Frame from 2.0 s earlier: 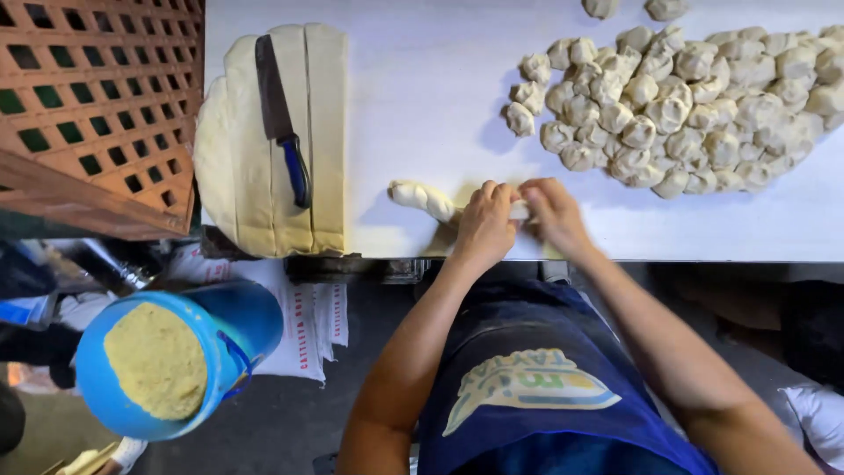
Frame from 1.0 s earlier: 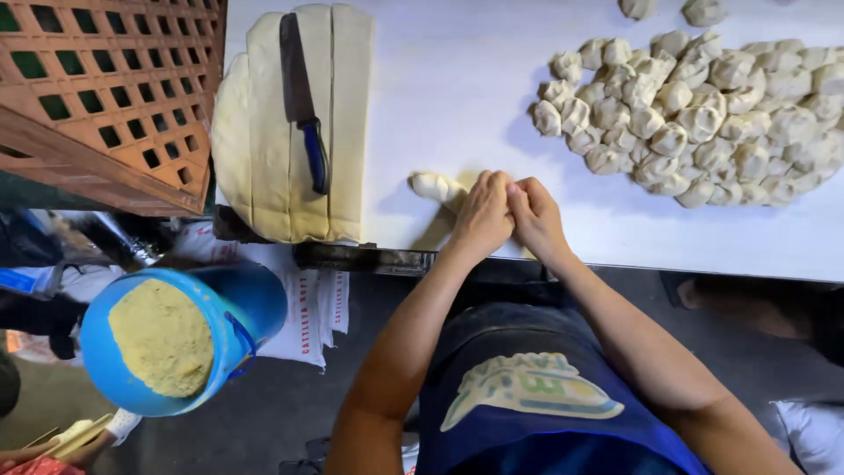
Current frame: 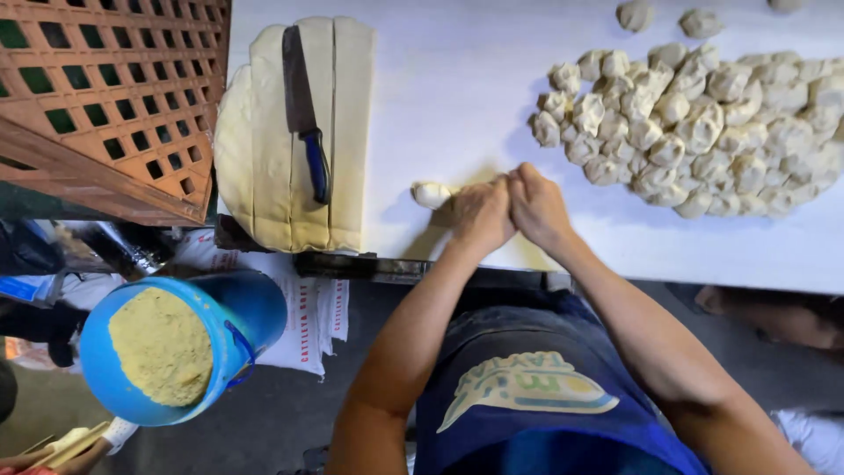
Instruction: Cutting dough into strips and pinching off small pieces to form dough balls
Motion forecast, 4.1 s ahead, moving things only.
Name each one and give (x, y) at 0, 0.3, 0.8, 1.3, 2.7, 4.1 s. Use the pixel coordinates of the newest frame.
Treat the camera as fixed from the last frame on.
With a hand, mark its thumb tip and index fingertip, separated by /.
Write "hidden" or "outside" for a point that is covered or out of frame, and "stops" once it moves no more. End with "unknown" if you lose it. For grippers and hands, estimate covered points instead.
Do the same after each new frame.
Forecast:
short dough rope: (451, 197) (464, 190) (451, 203) (499, 202) (497, 220) hidden
left hand: (509, 210)/(504, 193) (544, 180)/(525, 159) (505, 215)/(501, 181) (522, 236)/(515, 173) (499, 232)/(495, 201) (418, 238)/(414, 208)
right hand: (514, 178)/(511, 181) (541, 307)/(531, 305) (506, 172)/(510, 185) (571, 209)/(585, 183) (503, 193)/(500, 202) (496, 223)/(498, 215)

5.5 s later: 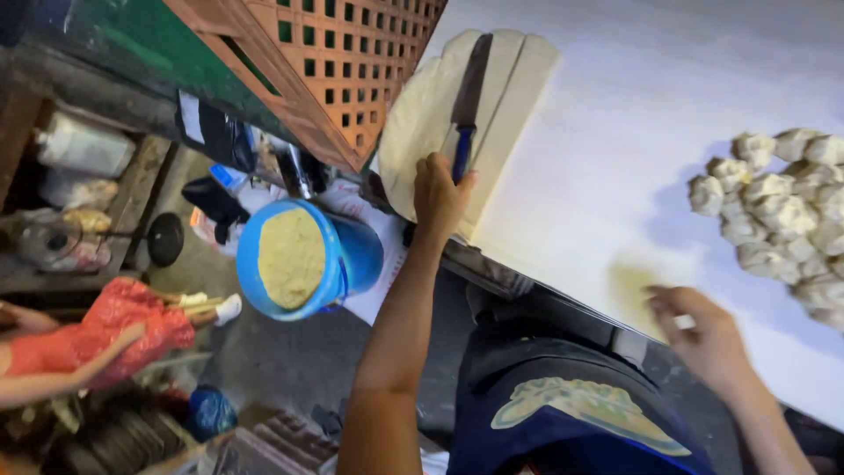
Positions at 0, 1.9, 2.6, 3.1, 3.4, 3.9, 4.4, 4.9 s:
tapered dough strip: (402, 132) (442, 277) (623, 248) (620, 264) (634, 230) (603, 265) (572, 255) (572, 263)
left hand: (478, 174)/(454, 162) (346, 234)/(359, 202) (642, 254)/(623, 230) (613, 263)/(624, 233) (634, 188)/(640, 151) (676, 316)/(687, 273) (664, 311)/(680, 269) (713, 272)/(686, 259)
right hand: (669, 308)/(658, 290) (515, 321)/(514, 256) (634, 266)/(652, 240) (619, 293)/(644, 259) (671, 214)/(686, 196) (724, 323)/(758, 297) (688, 275)/(679, 276) (713, 441)/(736, 450)

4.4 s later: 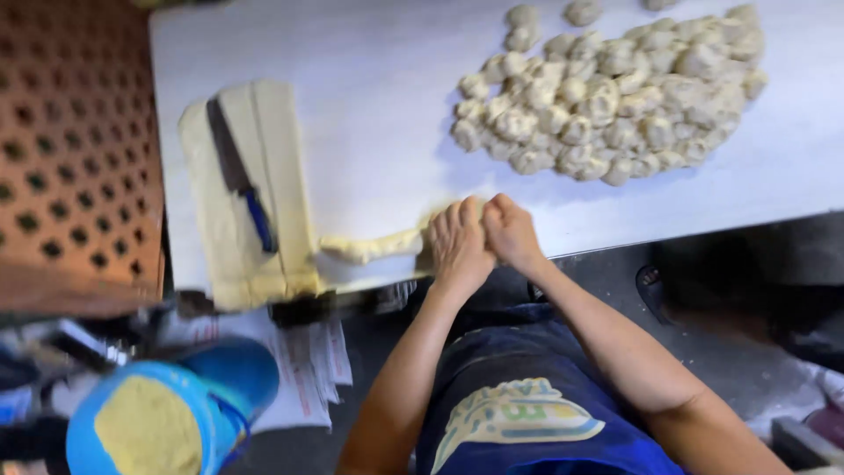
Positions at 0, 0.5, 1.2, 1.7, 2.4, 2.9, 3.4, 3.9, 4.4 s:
tapered dough strip: (406, 243) (413, 248) (396, 248) (403, 245) (386, 238) (372, 238) (380, 229) (369, 242) (374, 233)
left hand: (491, 241)/(479, 203) (504, 190)/(484, 192) (477, 227)/(468, 213) (475, 238)/(459, 193) (457, 189)/(451, 194) (437, 224)/(425, 209) (433, 186)/(435, 194) (419, 235)/(405, 218) (427, 195)/(426, 203)
right hand: (492, 203)/(489, 207) (562, 321)/(578, 316) (470, 192)/(478, 203) (524, 165)/(543, 160) (478, 247)/(472, 267) (450, 188)/(453, 184) (458, 210)/(450, 213) (431, 185)/(432, 182) (437, 233)/(438, 239)

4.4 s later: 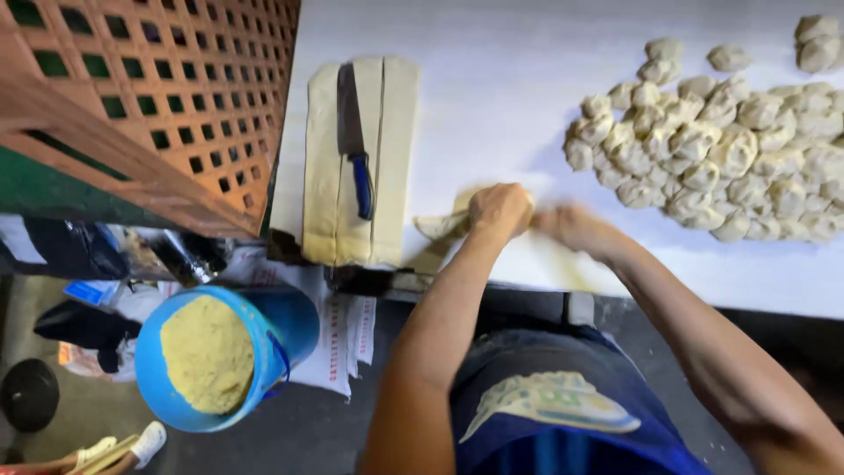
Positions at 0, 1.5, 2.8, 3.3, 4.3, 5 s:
blue-handled knife: (353, 141) (353, 141) (353, 141) (353, 141) (402, 113) (414, 106)
tapered dough strip: (459, 222) (471, 230) (512, 215) (500, 178) hidden hidden
long dough strip: (322, 164) (322, 164) (322, 164) (322, 164) (336, 163) (210, 232)
left hand: (523, 197)/(517, 204) (486, 241)/(475, 215) (517, 242)/(513, 205) (509, 171)/(492, 190) (339, 57)/(334, 71) (159, 235)/(169, 245)
right hand: (531, 236)/(530, 242) (478, 211)/(480, 218) (520, 207)/(516, 209) (555, 357)/(565, 334) (400, 158)/(405, 114) (327, 217)/(294, 184)

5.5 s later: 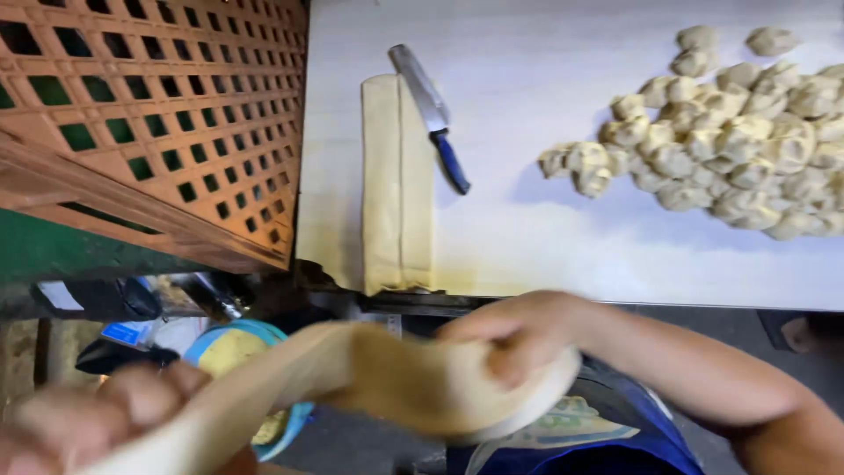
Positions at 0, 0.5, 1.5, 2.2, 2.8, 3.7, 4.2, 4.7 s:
long dough strip: (356, 369) (638, 253) (619, 242) (587, 237) (496, 246) (519, 247) (506, 246) (512, 248)
left hand: (43, 379)/(82, 371) (566, 269)/(543, 228) (559, 241)/(546, 212) (598, 262)/(569, 238) (591, 247)/(562, 245) (606, 234)/(588, 207) (629, 261)/(631, 239) (646, 250)/(631, 240)
right hand: (507, 374)/(444, 341) (600, 283)/(605, 230) (571, 255)/(577, 219) (619, 262)/(630, 238) (586, 260)/(609, 251) (606, 247)/(606, 213) (673, 253)/(671, 229) (647, 215)/(643, 223)

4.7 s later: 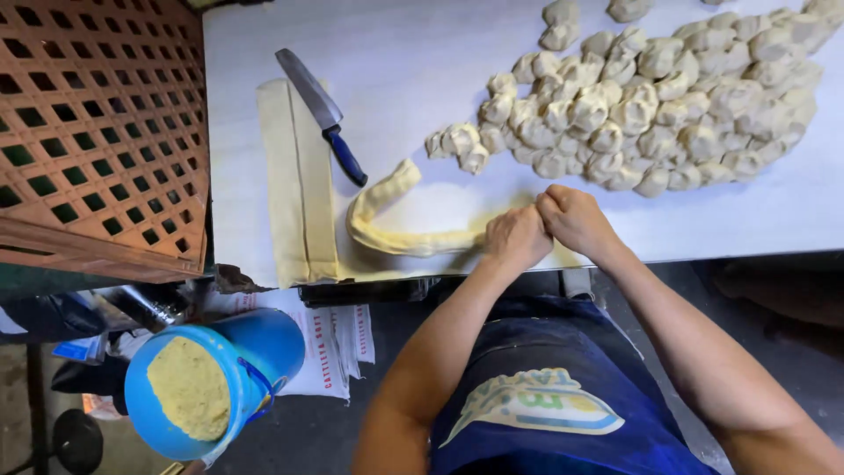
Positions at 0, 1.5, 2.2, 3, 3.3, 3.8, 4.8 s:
long dough strip: (419, 244) (376, 236) (367, 240) (357, 235) (352, 220) (365, 219) (363, 219)
left hand: (543, 233)/(532, 225) (475, 243)/(468, 221) (484, 229)/(462, 200) (464, 217)/(451, 201) (430, 237)/(424, 221) (471, 197)/(467, 205) (456, 205)/(447, 209)
right hand: (538, 200)/(541, 208) (501, 208)/(505, 196) (455, 314)/(447, 305) (440, 345)/(438, 329) (436, 209)/(439, 206) (479, 257)/(474, 271) (453, 304)/(454, 301)

